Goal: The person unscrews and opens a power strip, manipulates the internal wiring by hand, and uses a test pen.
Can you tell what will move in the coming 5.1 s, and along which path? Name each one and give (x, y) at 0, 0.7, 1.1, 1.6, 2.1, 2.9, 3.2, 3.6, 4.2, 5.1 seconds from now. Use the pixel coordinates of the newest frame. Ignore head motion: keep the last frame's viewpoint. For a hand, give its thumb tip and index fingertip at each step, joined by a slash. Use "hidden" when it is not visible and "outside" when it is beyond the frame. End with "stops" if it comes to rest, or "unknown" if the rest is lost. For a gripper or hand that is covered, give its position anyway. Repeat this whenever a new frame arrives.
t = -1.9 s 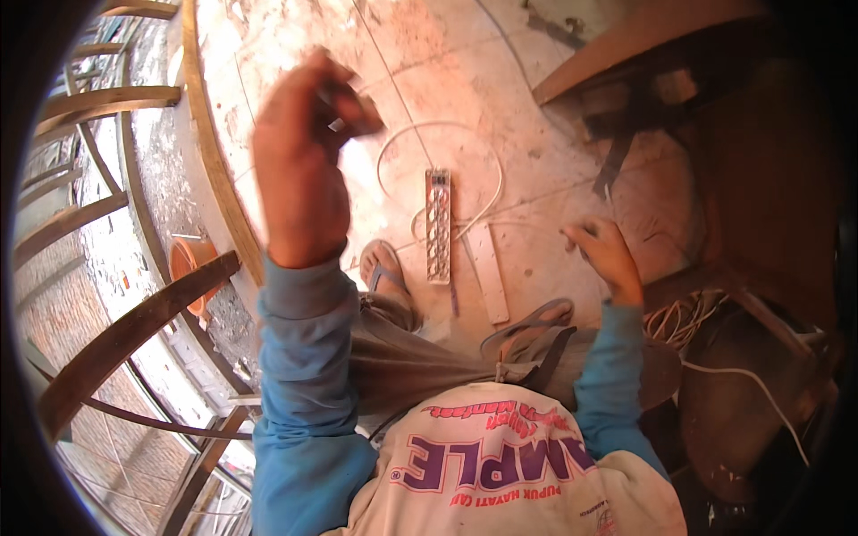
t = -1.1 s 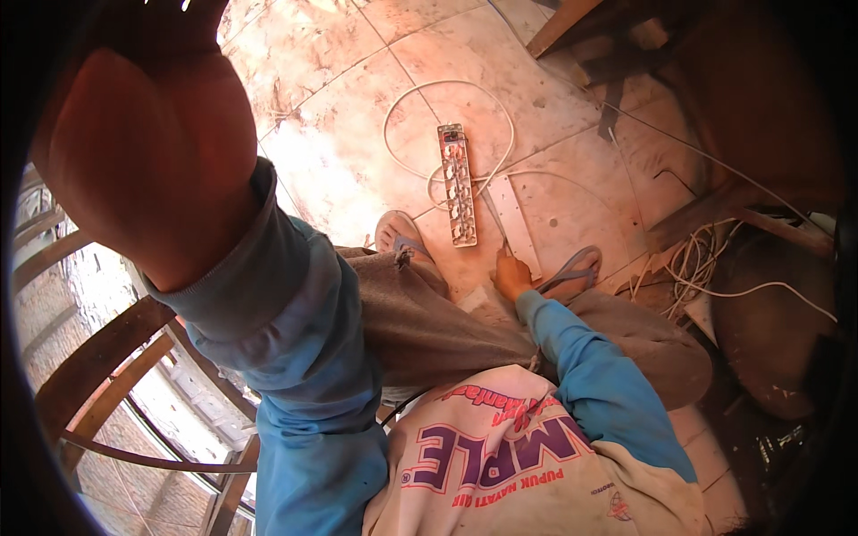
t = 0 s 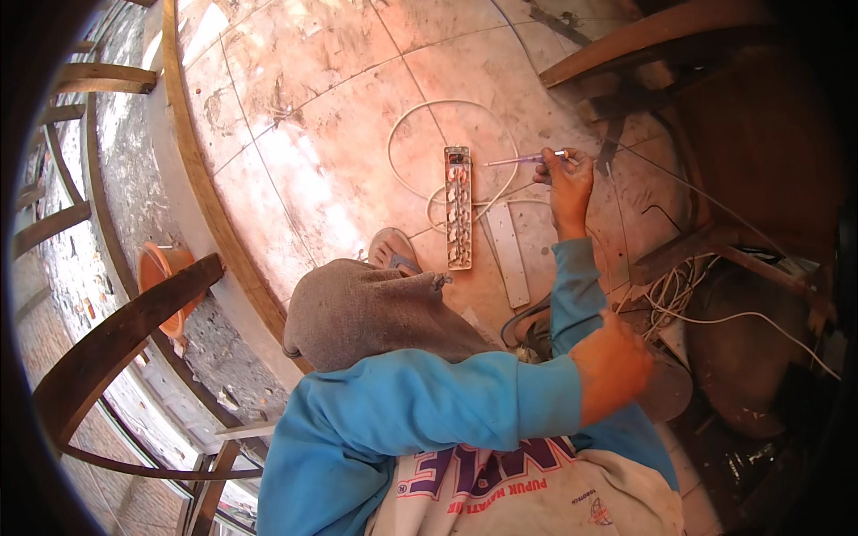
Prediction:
purple test pen screwdriver: (528, 158) (493, 136) stops
left hand: (622, 370)/(627, 347) (622, 333)/(626, 301) stops
right hand: (546, 150)/(561, 145) (513, 125)/(525, 124) (512, 124)/(523, 123) (524, 128)/(530, 128) (525, 126)/(531, 127) (520, 128)/(528, 129) stops

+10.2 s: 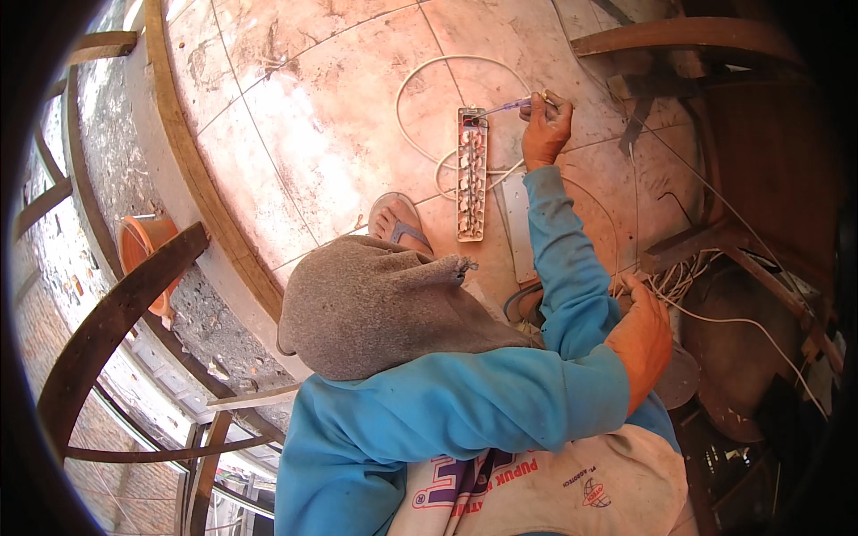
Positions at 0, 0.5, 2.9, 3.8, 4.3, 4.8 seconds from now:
purple test pen screwdriver: (515, 105) (513, 108) (547, 165) (531, 116) (523, 106) (523, 105)
left hand: (639, 352)/(648, 315) (639, 353)/(648, 316) (606, 342)/(617, 316) (623, 353)/(629, 322) (632, 355)/(640, 321) (636, 355)/(647, 318)
right hand: (535, 95)/(543, 95) (532, 99)/(540, 97) (573, 158)/(573, 159) (557, 105)/(567, 110) (543, 95)/(553, 99) (541, 94)/(550, 98)

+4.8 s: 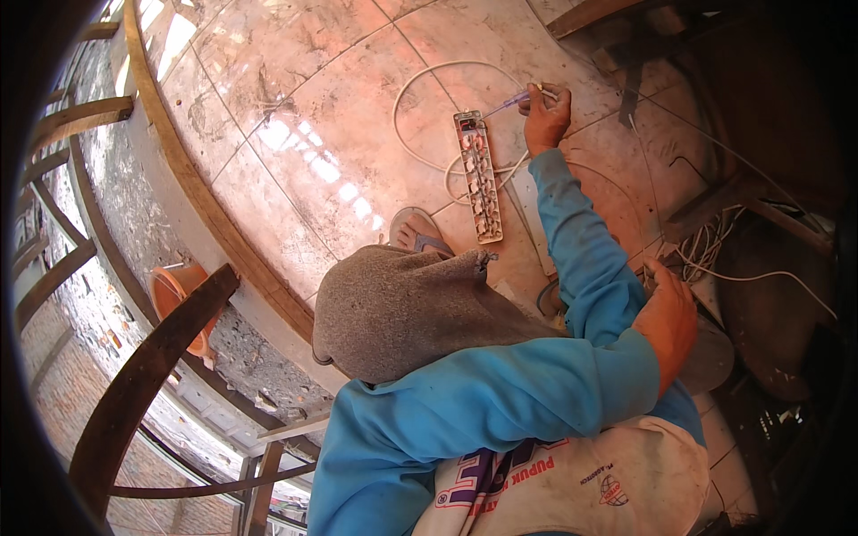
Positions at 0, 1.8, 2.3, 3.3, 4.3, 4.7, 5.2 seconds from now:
purple test pen screwdriver: (515, 99) hidden (515, 102) (553, 108) hidden hidden hidden
left hand: (668, 328)/(674, 288) (668, 331)/(674, 290) (667, 333)/(675, 290) (663, 320)/(668, 284) (677, 207)/(681, 171) unknown

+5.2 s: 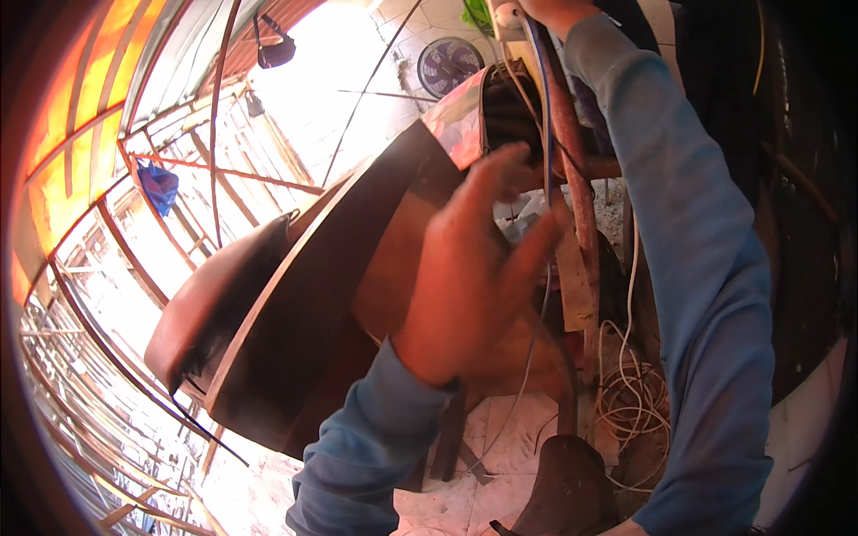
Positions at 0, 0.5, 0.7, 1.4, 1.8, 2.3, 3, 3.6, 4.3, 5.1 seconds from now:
purple test pen screwdriver: hidden hidden hidden hidden hidden hidden hidden (501, 513) outside hidden
white power cord with plug: (633, 275) (703, 208) (712, 194) (712, 164) (675, 210) (699, 324) outside outside outside outside
left hand: (559, 221)/(524, 155) (529, 19)/(491, 26) (529, 40)/(499, 25) (529, 19)/(510, 18) (520, 9)/(492, 9) (630, 84)/(563, 22) outside unknown
right hand: outside outside outside outside outside (662, 351)/(661, 320) (541, 513)/(534, 506) (517, 512)/(514, 508) outside outside

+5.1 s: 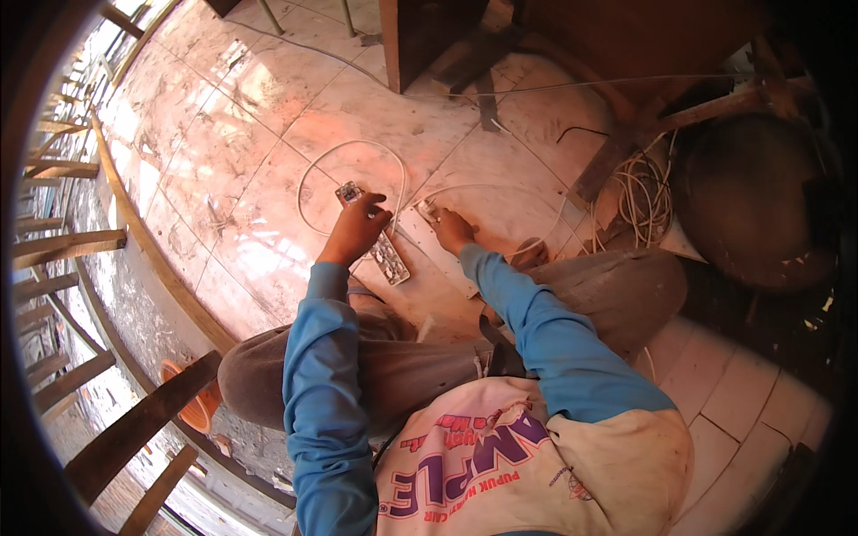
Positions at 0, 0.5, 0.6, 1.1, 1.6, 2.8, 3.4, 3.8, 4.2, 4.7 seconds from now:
white power cord with plug: (429, 208) (422, 160) (433, 141) (324, 191) (266, 212) (371, 116) (279, 132) (288, 157) (303, 199) (419, 112)
left hand: (387, 213)/(381, 197) (410, 200)/(404, 189) (406, 175)/(400, 169) (262, 126)/(277, 113) (30, 265)/(32, 265) (320, 74)/(338, 74) (153, 127)/(161, 121) (120, 201)/(121, 200) (171, 129)/(181, 125) (404, 111)/(437, 114)
right hand: (432, 222)/(438, 215) (403, 176)/(407, 170) (406, 152)/(407, 150) (359, 210)/(368, 206) (426, 190)/(427, 183) (430, 157)/(432, 170) (451, 162)/(450, 170) (493, 155)/(495, 163) (491, 130)/(491, 139) (452, 130)/(448, 141)

